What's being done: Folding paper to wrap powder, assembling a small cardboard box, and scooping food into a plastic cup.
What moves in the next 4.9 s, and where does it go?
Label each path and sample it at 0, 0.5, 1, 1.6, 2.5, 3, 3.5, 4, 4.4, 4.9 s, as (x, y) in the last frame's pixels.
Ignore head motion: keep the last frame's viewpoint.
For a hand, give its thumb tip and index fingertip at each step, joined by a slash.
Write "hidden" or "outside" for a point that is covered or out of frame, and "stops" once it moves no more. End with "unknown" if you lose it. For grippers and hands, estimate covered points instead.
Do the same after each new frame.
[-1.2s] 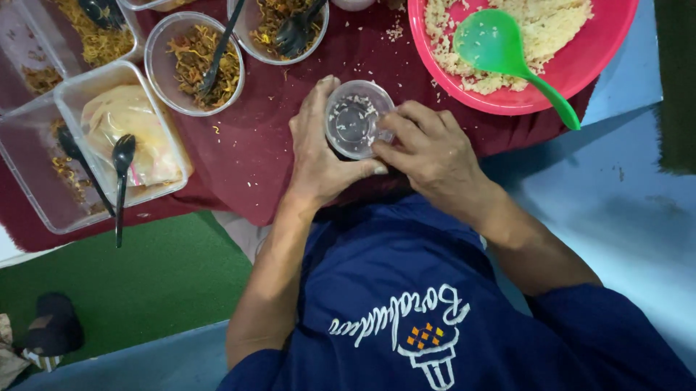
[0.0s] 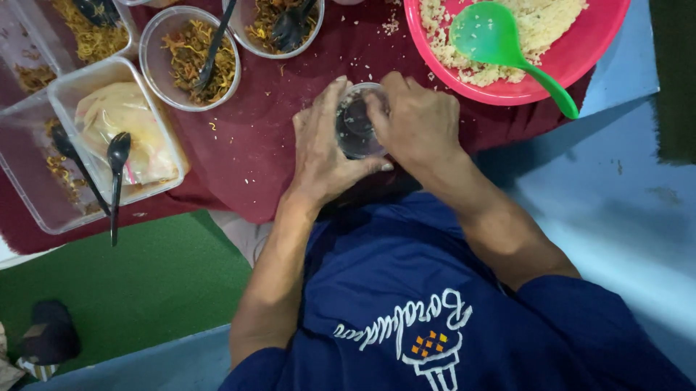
green plastic rice scoop: (502, 49) (502, 49) (502, 49) (499, 38) outside outside outside outside (566, 12) (534, 23)
small clear plastic cup: (363, 121) (368, 114) (370, 105) (387, 101) stops
left hand: (393, 168)/(341, 82) (394, 158)/(338, 79) (389, 152)/(337, 78) (377, 146)/(336, 81) (367, 136)/(338, 85) (369, 135)/(341, 89) (364, 135)/(344, 91) stops
right hand: (371, 96)/(389, 95) (387, 101)/(382, 54) (369, 106)/(360, 84) (502, 59)/(531, 67) outside (625, 16)/outside (564, 36)/outside (559, 7)/(574, 2) (602, 72)/(613, 39) (569, 67)/(572, 54)

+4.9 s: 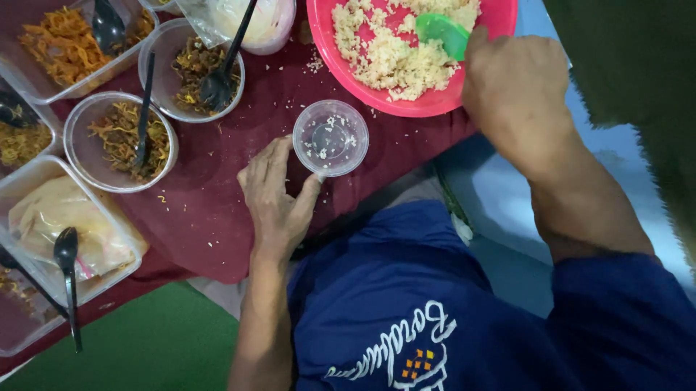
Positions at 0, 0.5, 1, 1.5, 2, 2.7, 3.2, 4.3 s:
green plastic rice scoop: (446, 36) outside outside outside outside outside (433, 29) (383, 33)
right hand: (488, 67)/(487, 55) (524, 6)/(536, 33) (513, 30)/outside (482, 36)/(474, 19) outside/(503, 16) (474, 22)/outside (479, 51)/(481, 55) (413, 30)/(425, 30)

